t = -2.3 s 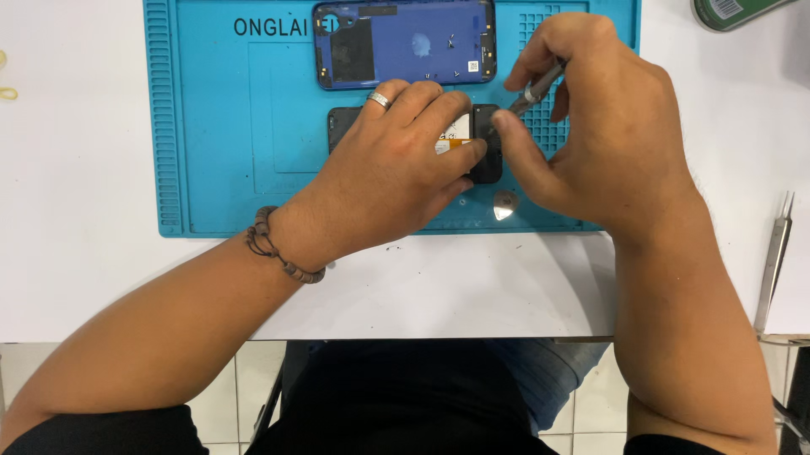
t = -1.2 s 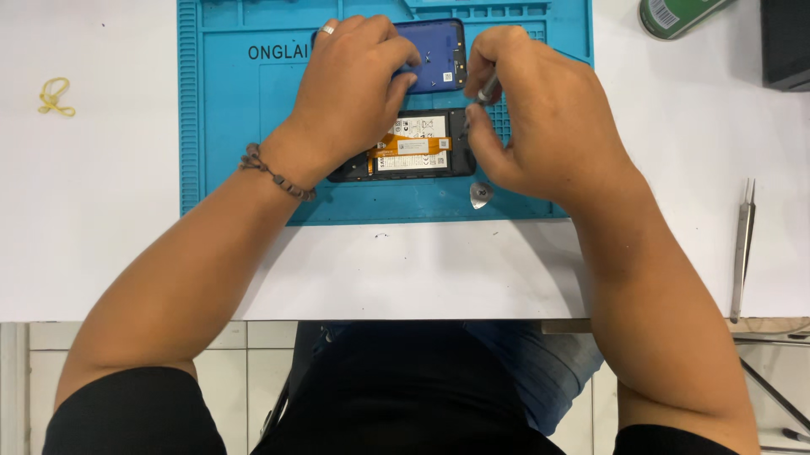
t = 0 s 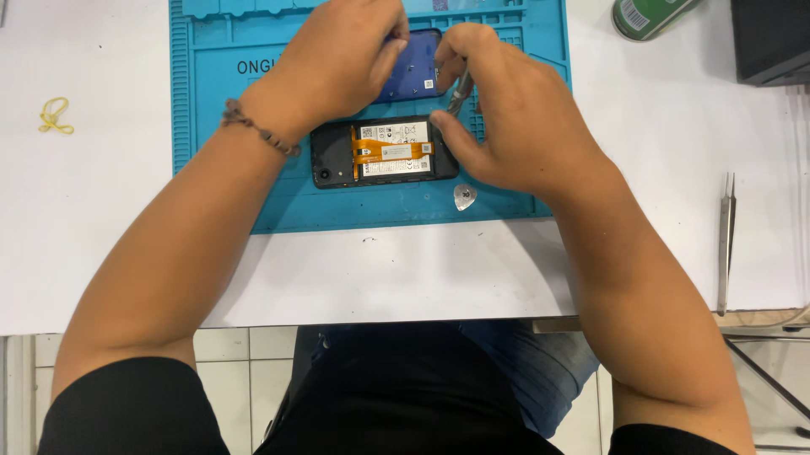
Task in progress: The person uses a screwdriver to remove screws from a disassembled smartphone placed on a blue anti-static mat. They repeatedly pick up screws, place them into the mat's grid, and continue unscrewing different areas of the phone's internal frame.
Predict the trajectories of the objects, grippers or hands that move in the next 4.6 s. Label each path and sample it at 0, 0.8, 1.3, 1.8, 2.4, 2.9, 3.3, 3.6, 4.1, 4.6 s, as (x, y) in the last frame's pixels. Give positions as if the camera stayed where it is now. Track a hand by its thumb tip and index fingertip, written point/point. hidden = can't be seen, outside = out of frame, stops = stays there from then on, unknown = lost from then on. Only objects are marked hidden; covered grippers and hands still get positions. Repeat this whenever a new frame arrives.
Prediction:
silver precision screwdriver: (462, 88) (474, 68) (459, 74) (469, 75) (466, 74) (468, 71) (465, 78) (468, 85) (493, 81) (483, 87)
tiny phone screw: hidden (386, 119) (385, 113) (388, 118) (386, 121) (387, 119) (386, 120) (393, 130) (449, 126) (444, 129)
left hand: (399, 44)/(394, 42) (379, 114)/(370, 85) (380, 113)/(368, 88) (387, 121)/(376, 93) (385, 118)/(375, 96) (384, 117)/(374, 98) (384, 118)/(375, 100) (394, 128)/(386, 101) (417, 170)/(405, 126) (414, 178)/(405, 139)
right hand: (443, 121)/(444, 63) (450, 69)/(518, 27) (440, 84)/(497, 51) (452, 74)/(512, 41) (447, 73)/(506, 38) (448, 71)/(515, 37) (447, 81)/(501, 47) (441, 83)/(495, 47) (480, 87)/(495, 50) (472, 93)/(481, 60)

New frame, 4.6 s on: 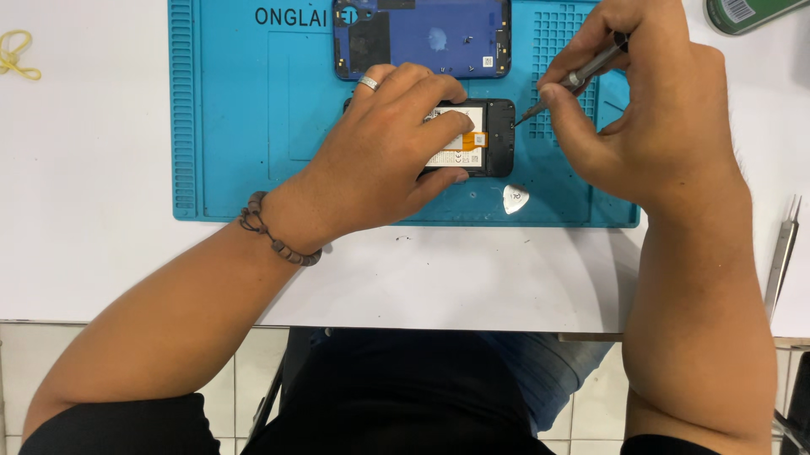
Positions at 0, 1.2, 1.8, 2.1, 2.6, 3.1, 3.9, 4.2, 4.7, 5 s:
silver precision screwdriver: (575, 81) (559, 89) (564, 84) (564, 90) (566, 88) (562, 86) (559, 84) (553, 85) (647, 48) (625, 52)
left hand: (461, 174)/(460, 130) (427, 73)/(425, 59) (469, 31)/(462, 27) (476, 31)/(459, 38) (457, 26)/(448, 35) (454, 26)/(440, 34) (444, 30)/(437, 39) (445, 30)/(447, 22) (471, 90)/(461, 46) (464, 87)/(450, 55)
right hand: (555, 85)/(582, 47) (533, 108)/(565, 64) (516, 87)/(575, 55) (533, 88)/(571, 64) (547, 106)/(569, 62) (530, 93)/(570, 62) (523, 102)/(559, 48) (527, 103)/(552, 49) (590, 38)/outside (577, 45)/outside

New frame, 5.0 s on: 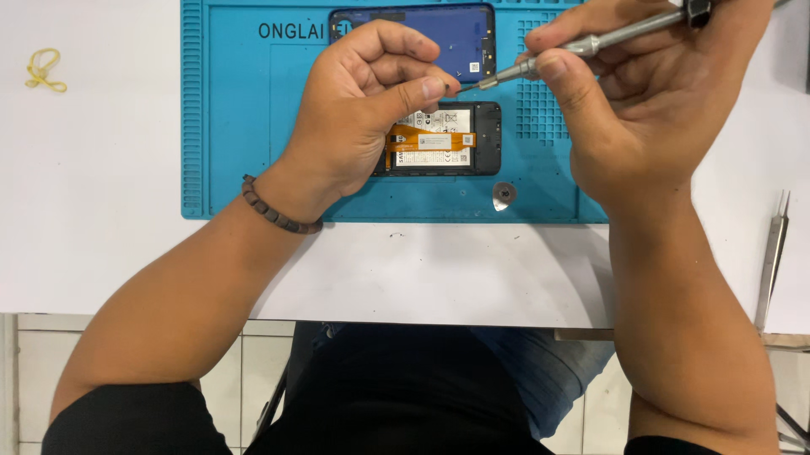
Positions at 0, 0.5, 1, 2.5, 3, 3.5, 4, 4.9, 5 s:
silver precision screwdriver: (587, 47) (581, 49) (554, 74) (600, 67) (561, 85) (524, 99) (517, 113) (511, 122) (502, 122)
tiny phone screw: (451, 88) (452, 92) (458, 111) (516, 117) (498, 131) hidden hidden hidden hidden
left hand: (445, 85)/(432, 57) (448, 92)/(436, 62) (458, 108)/(451, 79) (456, 176)/(467, 101) (456, 182)/(461, 109) (455, 181)/(459, 113) stops
right hand: (546, 43)/outside (536, 44)/outside (513, 74)/(598, 46) (573, 63)/(570, 71) (529, 80)/(558, 66) (503, 100)/(527, 73) (480, 118)/(518, 85) (467, 119)/(524, 110) (473, 121)/(505, 106)

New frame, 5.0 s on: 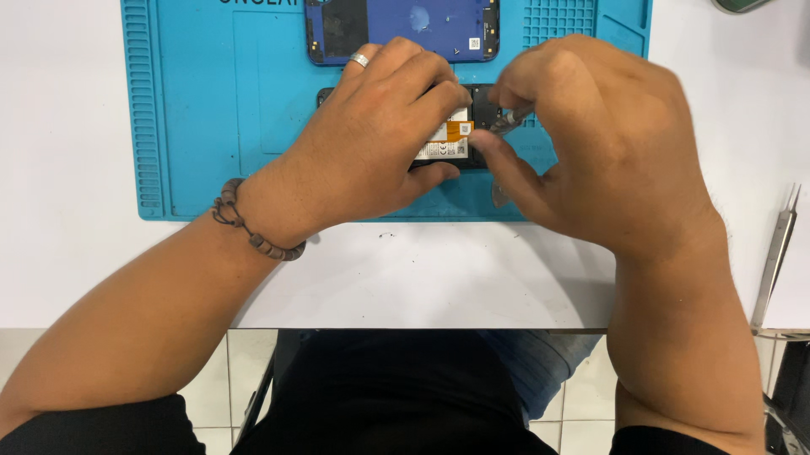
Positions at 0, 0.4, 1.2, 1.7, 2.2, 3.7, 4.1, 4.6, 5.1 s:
left hand: (453, 177)/(457, 105) (453, 176)/(454, 107) (453, 177)/(455, 110) (453, 178)/(455, 106) (452, 178)/(455, 106) (453, 178)/(455, 109) (453, 179)/(454, 111) (455, 181)/(458, 114) (421, 34)/(416, 18)
right hand: (477, 115)/(516, 99) (457, 125)/(522, 103) (456, 130)/(526, 108) (489, 136)/(527, 101) (506, 130)/(534, 95) (494, 125)/(529, 106) (482, 129)/(522, 106) (486, 124)/(517, 101) (487, 133)/(509, 93)

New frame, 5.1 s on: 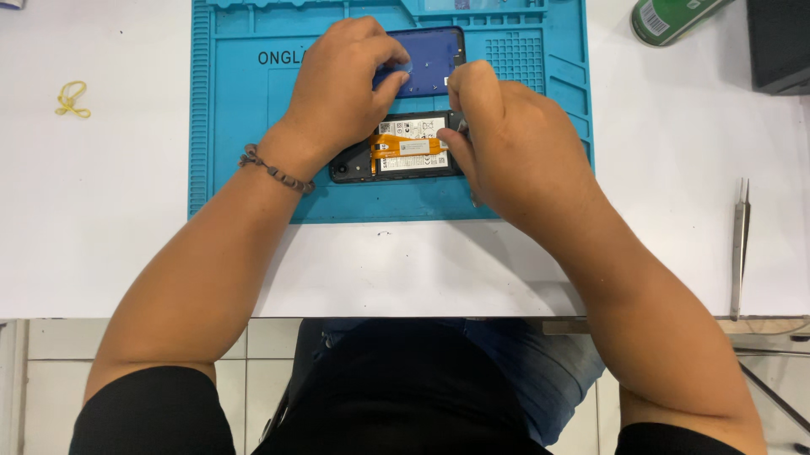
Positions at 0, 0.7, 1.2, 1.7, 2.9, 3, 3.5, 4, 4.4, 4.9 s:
silver precision screwdriver: (462, 125) (514, 70) (510, 69) (528, 47) (521, 76) (514, 83) (482, 113) (476, 121) (472, 127) (467, 138)
tiny phone screw: hidden hidden hidden (422, 89) (460, 126) (463, 135) hidden hidden hidden hidden
left hand: (406, 73)/(402, 63) (403, 65)/(399, 70) (405, 64)/(405, 67) (412, 84)/(415, 53) (446, 172)/(440, 102) (439, 187)/(444, 110) (432, 178)/(437, 110) (432, 182)/(436, 111) (433, 182)/(433, 116) (434, 179)/(432, 117)
right hand: (455, 137)/(464, 102) (485, 63)/(536, 44) (482, 65)/(530, 42) (504, 36)/outside (508, 76)/(542, 43) (504, 87)/(526, 51) (476, 126)/(482, 91) (470, 131)/(475, 101) (464, 141)/(467, 114) (463, 138)/(469, 126)

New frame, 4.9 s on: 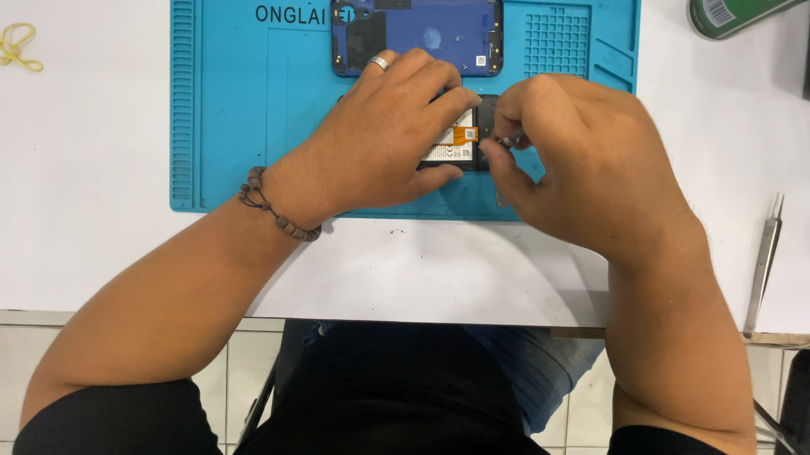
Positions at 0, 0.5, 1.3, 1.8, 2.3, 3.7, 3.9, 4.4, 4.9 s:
silver precision screwdriver: (510, 139) (516, 137) (518, 133) (504, 140) (506, 143) (513, 135) (507, 135) (646, 66) (614, 67)
left hand: (458, 176)/(466, 107) (458, 177)/(467, 107) (459, 175)/(467, 107) (460, 178)/(465, 110) (460, 177)/(467, 109) (452, 45)/(449, 38) (451, 35)/(446, 40) (456, 86)/(460, 93) (447, 83)/(464, 94)
right hand: (503, 138)/(517, 128) (481, 138)/(531, 131) (473, 140)/(536, 120) (497, 155)/(515, 126) (497, 142)/(518, 133) (499, 163)/(512, 118) (495, 151)/(517, 128) (600, 54)/(722, 30) (584, 51)/(710, 47)

